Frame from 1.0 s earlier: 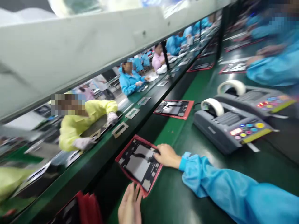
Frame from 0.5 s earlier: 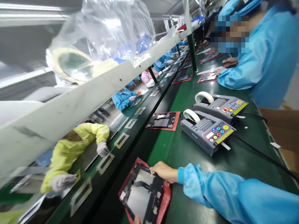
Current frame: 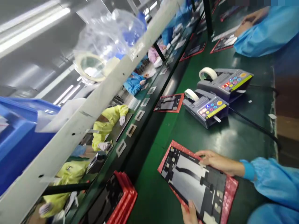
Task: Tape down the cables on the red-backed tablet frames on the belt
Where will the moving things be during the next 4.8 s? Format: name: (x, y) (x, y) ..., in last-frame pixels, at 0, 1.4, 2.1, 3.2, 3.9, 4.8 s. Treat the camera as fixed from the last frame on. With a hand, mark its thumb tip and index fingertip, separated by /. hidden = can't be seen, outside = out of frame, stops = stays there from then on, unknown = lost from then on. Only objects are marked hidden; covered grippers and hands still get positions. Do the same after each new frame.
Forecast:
red-backed tablet frame: (196, 185) hidden (218, 190) stops
small white tape strip: (217, 119) (218, 120) (190, 176) hidden hidden hidden
small white tape strip: hidden hidden (219, 118) (219, 118) (214, 148) (211, 166)
right hand: (200, 164)/(194, 159) (223, 123)/(225, 122) (193, 173)/(194, 172) (224, 115)/(228, 115) (215, 146)/(222, 149) (213, 163)/(218, 164)

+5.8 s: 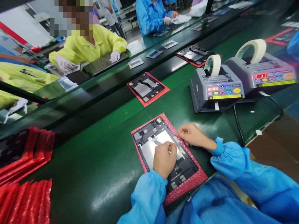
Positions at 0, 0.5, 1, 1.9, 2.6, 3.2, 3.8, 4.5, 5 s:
red-backed tablet frame: (148, 88) (148, 88) (146, 88) (163, 120) (166, 142) (168, 157) stops
small white tape strip: (217, 106) (217, 106) (217, 106) (217, 106) (220, 106) (167, 135) (152, 136) (153, 131) (153, 135)
left hand: (176, 144)/(177, 149) (178, 136)/(175, 146) (137, 101)/(137, 105) (141, 133)/(137, 137) unknown
right hand: (178, 135)/(180, 138) (180, 135)/(179, 138) (179, 125)/(180, 129) (185, 116)/(181, 126) (225, 110)/(217, 113) (171, 136)/(175, 138) (156, 139)/(159, 140) (153, 129)/(161, 131) (173, 125)/(174, 129)

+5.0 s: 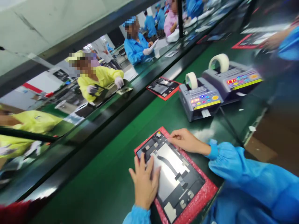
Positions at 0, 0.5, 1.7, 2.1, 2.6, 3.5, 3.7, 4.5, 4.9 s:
red-backed tablet frame: (164, 88) (164, 88) (164, 88) (164, 88) (164, 88) (164, 88) (164, 88) (149, 100) (145, 110)
small white tape strip: (207, 113) (207, 112) (181, 152) (179, 150) (178, 151) (178, 149) (178, 149) hidden hidden
left hand: (157, 167)/(154, 155) (150, 164)/(145, 153) (181, 164)/(182, 156) (182, 162)/(183, 156) (183, 164)/(184, 158) (179, 150)/(178, 157) (174, 143)/(173, 151) (139, 105)/(139, 107) (132, 115)/(131, 116)
right hand: (170, 138)/(172, 142) (206, 109)/(216, 115) (183, 153)/(181, 156) (185, 150)/(180, 151) (179, 148)/(183, 151) (180, 143)/(183, 147) (176, 135)/(180, 139) (172, 133)/(175, 135) (176, 121)/(176, 128)

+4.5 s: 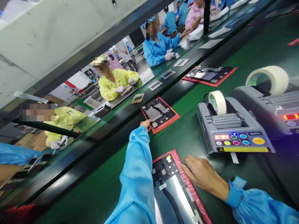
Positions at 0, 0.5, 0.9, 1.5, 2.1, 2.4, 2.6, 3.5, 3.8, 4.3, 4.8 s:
red-backed tablet frame: (160, 114) (151, 137) outside outside (170, 220) (170, 214) outside outside stops
small white tape strip: (235, 157) (235, 157) (235, 157) (235, 157) (235, 157) (236, 157) (233, 176) (153, 183) stops
small white tape strip: hidden hidden hidden hidden hidden hidden hidden (238, 172) (238, 172) (244, 169) (242, 165)
left hand: (149, 116)/(149, 118) (138, 135)/(138, 136) outside (149, 213)/(144, 196) unknown
right hand: (183, 164)/(187, 167) (190, 155)/(189, 160) outside/(189, 204) (188, 209)/(186, 180) (244, 173)/(233, 171) (242, 163)/(241, 165) (234, 185)/(237, 187) (158, 187)/(161, 189) (152, 179)/(159, 178) (238, 175)/(238, 172) (245, 161)/(254, 171)

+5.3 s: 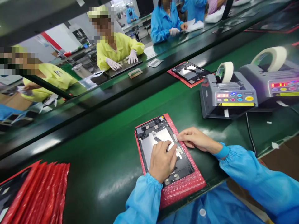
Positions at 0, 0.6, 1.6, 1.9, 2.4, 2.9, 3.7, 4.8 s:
red-backed tablet frame: (189, 73) (189, 73) (189, 73) (189, 73) (189, 73) (189, 73) (189, 73) (171, 119)
left hand: (175, 152)/(178, 145) (175, 152)/(177, 145) (176, 150)/(178, 142) (176, 150)/(178, 142) (177, 139)/(173, 148) (177, 139)/(173, 146) (162, 96)/(161, 100) (157, 132)/(157, 130)
right hand: (177, 137)/(177, 141) (178, 138)/(178, 142) (174, 136)/(178, 138) (174, 136)/(178, 138) (176, 132)/(179, 134) (177, 133)/(178, 135) (177, 123)/(175, 124) (187, 112)/(180, 116)

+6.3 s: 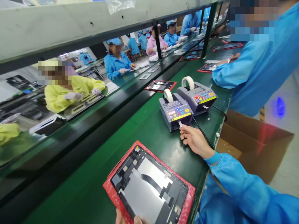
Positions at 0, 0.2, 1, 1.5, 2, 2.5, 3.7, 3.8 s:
small white tape strip: (180, 124) (179, 125) (133, 178) (131, 176) (134, 173) stops
small white tape strip: hidden hidden (180, 127) (180, 127) (181, 124) (183, 125) (158, 164) (158, 164)
right hand: (183, 126)/(182, 129) (183, 128)/(185, 129) (137, 177)/(143, 174) (134, 172)/(141, 169) (181, 128)/(183, 132) (182, 124)/(188, 129) (159, 161)/(162, 165) (159, 161)/(162, 165)

